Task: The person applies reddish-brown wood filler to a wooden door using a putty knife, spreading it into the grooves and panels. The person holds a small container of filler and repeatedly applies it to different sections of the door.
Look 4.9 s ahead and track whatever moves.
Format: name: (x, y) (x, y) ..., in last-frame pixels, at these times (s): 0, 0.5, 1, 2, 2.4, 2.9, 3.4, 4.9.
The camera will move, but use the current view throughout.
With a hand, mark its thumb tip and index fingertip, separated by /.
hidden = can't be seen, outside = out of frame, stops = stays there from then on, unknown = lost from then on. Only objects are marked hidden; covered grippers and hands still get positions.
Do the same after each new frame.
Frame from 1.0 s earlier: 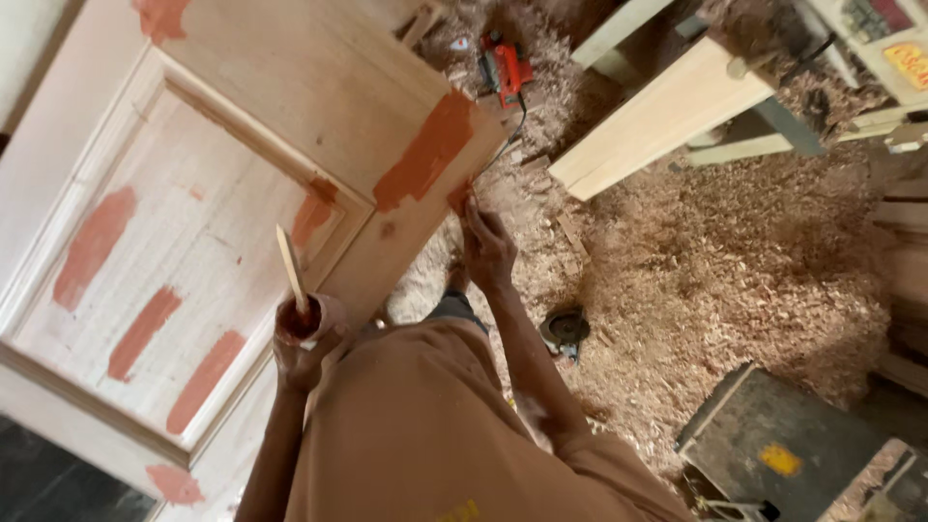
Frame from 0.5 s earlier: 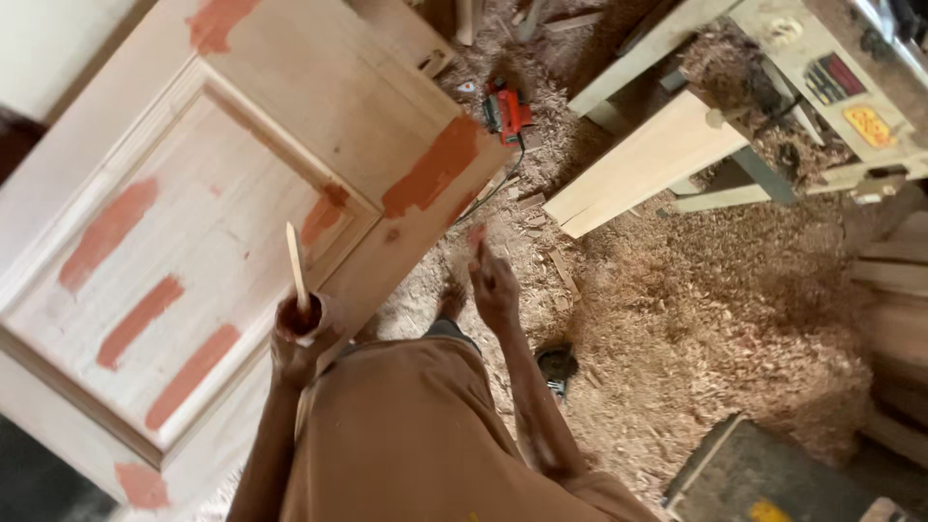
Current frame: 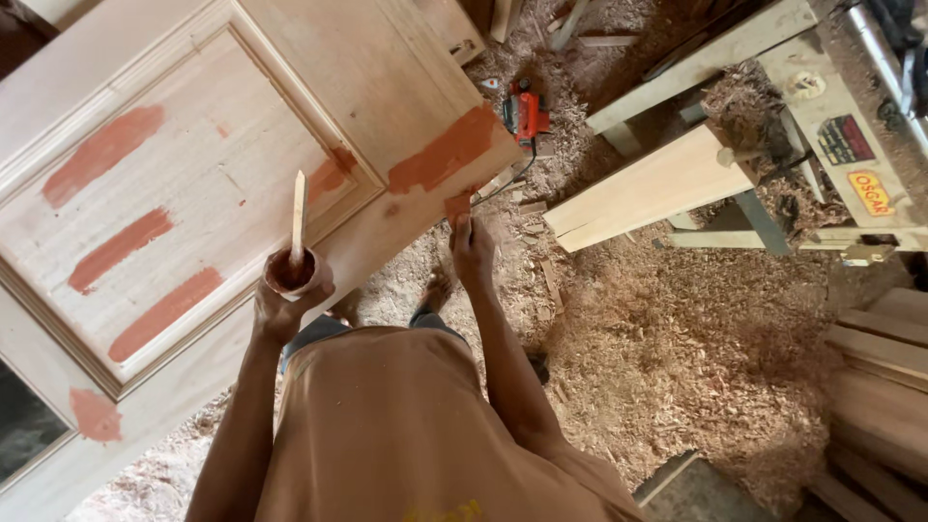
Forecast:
small filler cup with wooden stick: (291, 271) (273, 241) (391, 266) (407, 246) (420, 237) (428, 260) (528, 306) hidden
filler-stained putty knife: (458, 209) (493, 225) (558, 123) (459, 187) (443, 219) (431, 227) (541, 282) (855, 133)
left hand: (328, 293)/(305, 257) (294, 251)/(294, 230) (425, 280)/(383, 249) (442, 255)/(397, 230) (455, 249)/(404, 217) (460, 271)/(436, 237) (541, 321)/(538, 304) (606, 271)/(579, 253)
right hand: (463, 219)/(456, 237) (507, 228)/(507, 239) (559, 114)/(578, 115) (469, 170)/(484, 172) (468, 222)/(465, 221) (475, 275)/(462, 241) (550, 335)/(564, 302) (859, 138)/(868, 120)

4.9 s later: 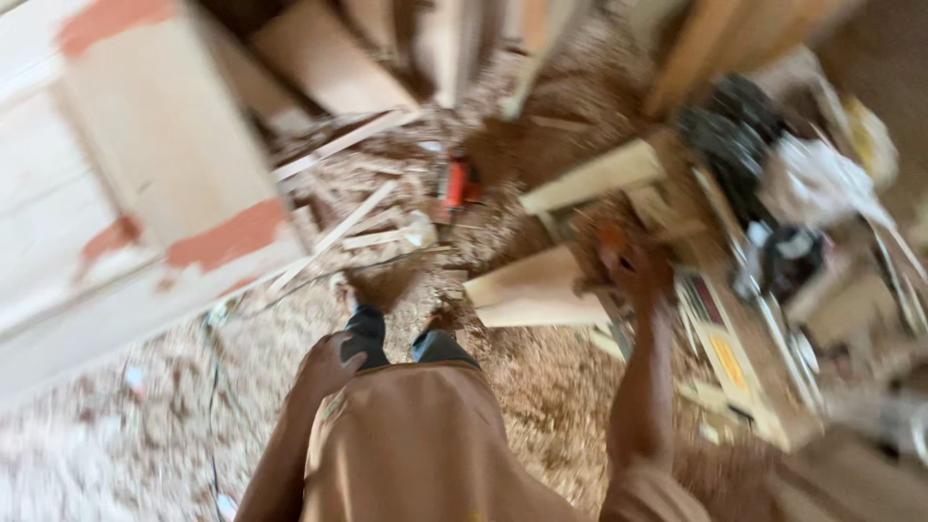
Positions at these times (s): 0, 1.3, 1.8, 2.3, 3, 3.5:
wooden door with glass pane: (109, 196) (109, 196) (109, 196) (109, 196) outside outside
left hand: (361, 354)/(346, 332) outside outside outside outside/(15, 509) outside/(36, 496)
right hand: (613, 250)/(628, 232) (107, 411)/(151, 385) outside outside outside outside

